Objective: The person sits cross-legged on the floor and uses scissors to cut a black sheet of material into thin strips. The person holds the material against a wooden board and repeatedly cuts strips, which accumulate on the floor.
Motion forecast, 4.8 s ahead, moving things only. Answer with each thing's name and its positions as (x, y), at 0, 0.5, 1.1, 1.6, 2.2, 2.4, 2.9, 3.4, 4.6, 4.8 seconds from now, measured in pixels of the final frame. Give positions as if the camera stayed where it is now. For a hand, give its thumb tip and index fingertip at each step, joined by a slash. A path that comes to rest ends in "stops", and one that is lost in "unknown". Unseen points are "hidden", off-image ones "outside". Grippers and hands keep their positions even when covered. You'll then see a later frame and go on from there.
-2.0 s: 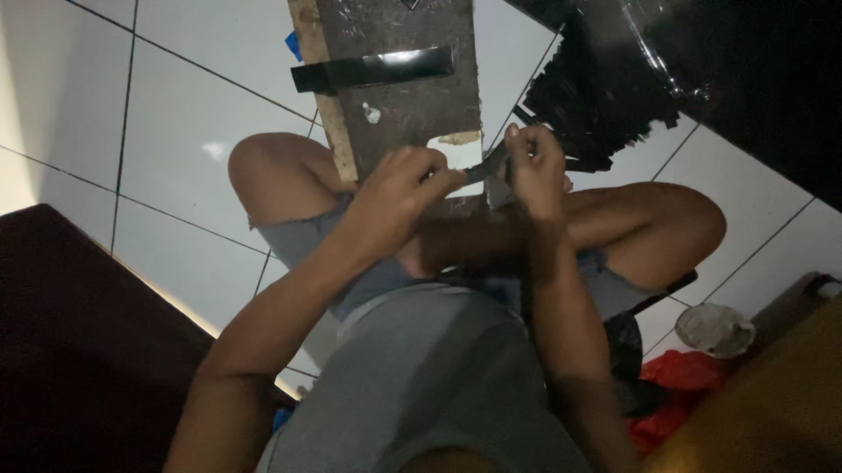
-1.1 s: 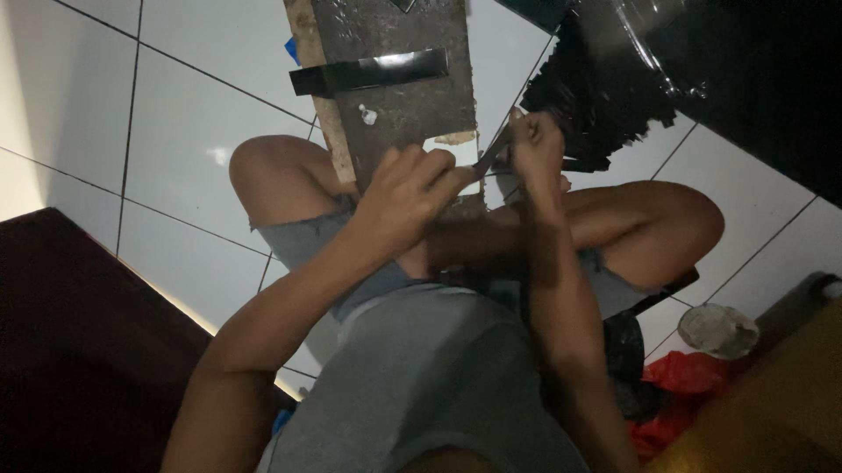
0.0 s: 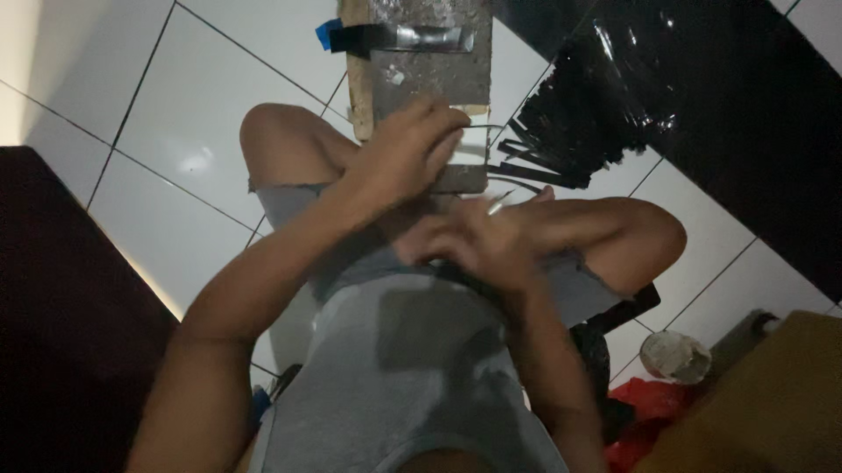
black plastic strip: (471, 126) (430, 131) (429, 136) (469, 137) (471, 139) (475, 138) (479, 141) (481, 141) (491, 136) (498, 137)
left hand: (459, 135)/(466, 114) (451, 148)/(456, 121) (438, 151)/(456, 132) (459, 154)/(465, 138) (440, 155)/(459, 140) (440, 162)/(463, 141) (446, 152)/(462, 141) (451, 156)/(465, 140) (456, 160)/(475, 141) (457, 167)/(489, 135)
right hand: (441, 219)/(457, 207) (476, 143)/(478, 121) (485, 149)/(475, 130) (494, 128)/(492, 138) (496, 115)/(492, 137) (496, 114)/(492, 132) (502, 108)/(497, 131) (506, 102)/(506, 120) (510, 106)/(511, 122) (522, 108)/(524, 120)

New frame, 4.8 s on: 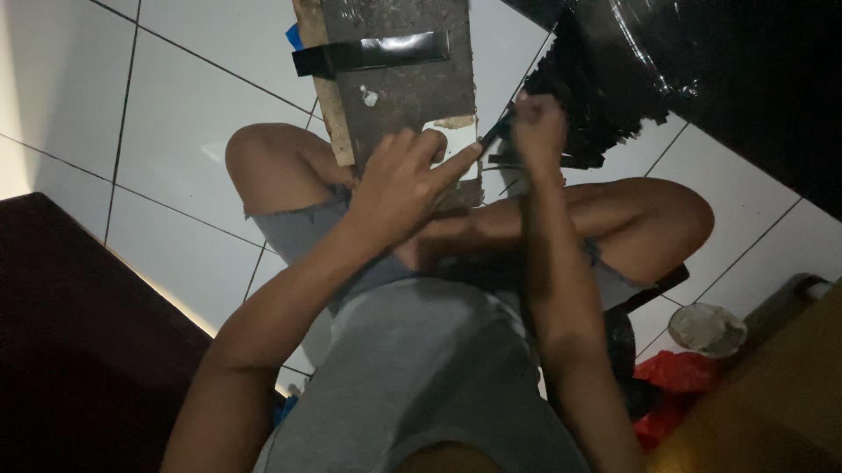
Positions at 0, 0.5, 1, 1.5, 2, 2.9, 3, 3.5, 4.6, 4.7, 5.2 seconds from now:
black plastic strip: (495, 133) (606, 133) (600, 130) hidden hidden hidden hidden hidden hidden hidden hidden
glossy black plastic strip: (371, 54) (371, 54) (393, 50) (432, 162) (409, 160) (416, 158) (417, 158) (468, 152) (477, 150) (478, 151) (484, 148)
left hand: (450, 179)/(480, 144) (445, 158)/(456, 134) (407, 76)/(405, 50) (434, 172)/(442, 154) (452, 172)/(454, 149) (436, 172)/(448, 159) (432, 168)/(447, 156) (457, 167)/(462, 153) (444, 172)/(456, 159) (446, 170)/(458, 158) (445, 173)/(464, 157)
right hand: (521, 92)/(525, 104) (648, 108)/(649, 103) (618, 128)/(627, 121) (500, 168)/(496, 150) (474, 157)/(471, 143) (493, 168)/(467, 157) (508, 170)/(473, 154) (481, 134)/(482, 142) (503, 113)/(502, 128) (503, 108)/(503, 121) (511, 98)/(513, 110)

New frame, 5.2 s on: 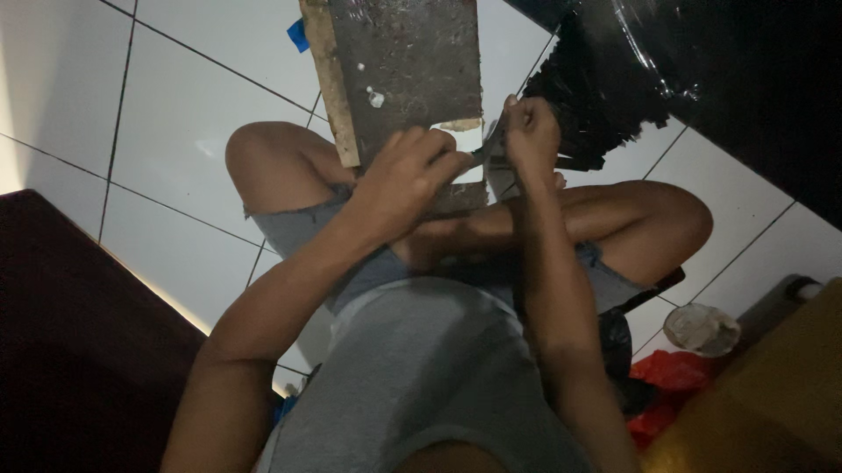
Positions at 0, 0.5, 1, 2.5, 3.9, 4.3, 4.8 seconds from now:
glossy black plastic strip: (485, 148) (503, 137) (492, 146) (438, 166) (471, 155) stops
left hand: (446, 173)/(465, 157) (460, 185)/(485, 154) (487, 177)/(495, 158) (436, 186)/(451, 168) (438, 174)/(456, 161) (440, 175)/(459, 161) (442, 180)/(459, 164)
right hand: (513, 99)/(515, 112) (538, 95)/(541, 105) (606, 214)/(621, 202) (499, 170)/(489, 147) (494, 115)/(493, 132) (496, 107)/(497, 125) (494, 96)/(497, 114)

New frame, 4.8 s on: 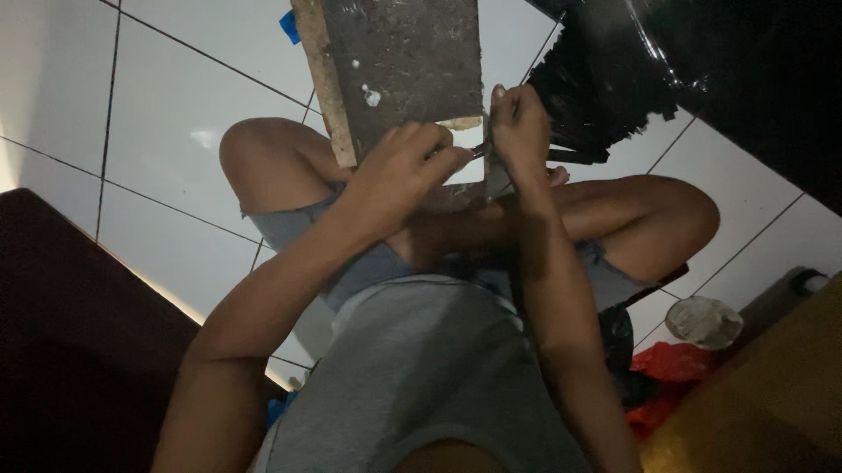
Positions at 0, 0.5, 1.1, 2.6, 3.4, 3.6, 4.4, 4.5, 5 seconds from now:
glossy black plastic strip: (482, 148) (486, 143) (514, 128) hidden hidden hidden hidden hidden hidden
black plastic strip: hidden hidden hidden outside (416, 156) (413, 156) (468, 144) stops
left hand: (445, 174)/(462, 156) (451, 172)/(467, 158) (457, 175)/(492, 151) outside (447, 162)/(455, 142) (445, 166)/(452, 147) (450, 163)/(461, 146) (452, 163)/(460, 143) (441, 170)/(454, 152)
right hand: (498, 87)/(502, 105) (505, 86)/(510, 99) (573, 75)/(568, 86) (647, 164)/(649, 158) (477, 159)/(474, 140) (478, 160)/(475, 144) (489, 121)/(493, 131) (486, 118)/(491, 133) (496, 109)/(497, 123)

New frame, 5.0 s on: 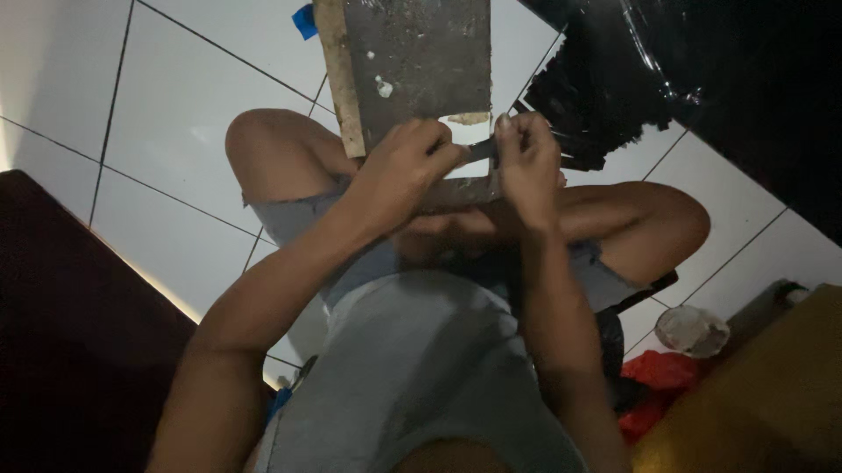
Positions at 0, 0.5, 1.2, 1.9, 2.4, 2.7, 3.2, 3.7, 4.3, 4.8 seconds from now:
black plastic strip: (479, 150) (489, 148) (494, 144) (523, 134) (466, 137) (411, 160) (405, 167) (408, 165) (459, 161) (472, 159)
left hand: (446, 175)/(459, 157) (447, 166)/(466, 155) (453, 164)/(473, 154) (460, 179)/(483, 159) (455, 155)/(470, 136) (425, 186)/(444, 155) (440, 181)/(448, 164) (436, 188)/(449, 172) (456, 176)/(462, 162) (444, 181)/(454, 167)
right hand: (501, 117)/(501, 132) (509, 108)/(510, 122) (510, 99)/(515, 115) (610, 85)/(607, 96) (432, 272)/(451, 250) (485, 178)/(485, 152) (472, 179)/(468, 162) (488, 180)/(474, 163) (487, 139)/(487, 149) (494, 132)/(491, 149)

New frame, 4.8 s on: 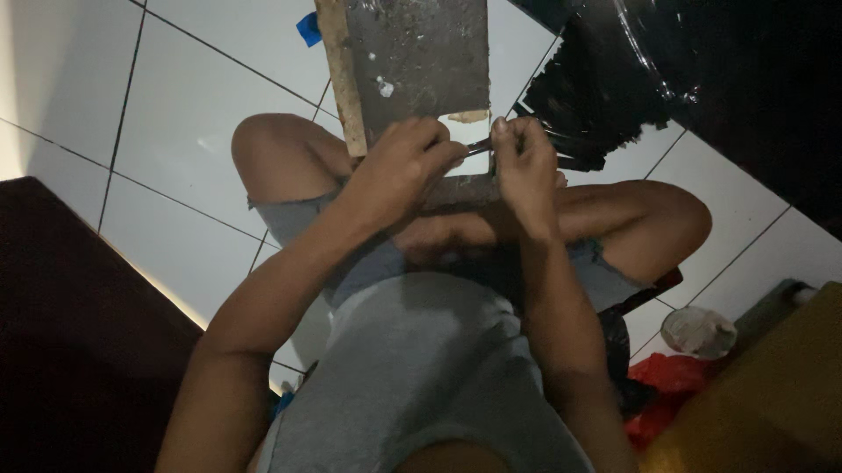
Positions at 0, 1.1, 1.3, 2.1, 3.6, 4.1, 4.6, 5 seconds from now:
black plastic strip: (478, 146) (479, 148) (480, 148) (483, 151) (559, 146) (592, 146) hidden hidden
left hand: (450, 167)/(460, 153) (457, 162)/(463, 150) (457, 164)/(464, 154) (459, 164)/(466, 153) (463, 174)/(496, 149) (469, 181)/(492, 155) (466, 173)/(478, 146) (451, 151)/(459, 132)
right hand: (499, 120)/(496, 138) (497, 109)/(504, 124) (498, 104)/(503, 120) (499, 94)/(507, 109) (669, 92)/(666, 93) (638, 149)/(645, 139) (601, 169)/(608, 163) (505, 161)/(509, 148)

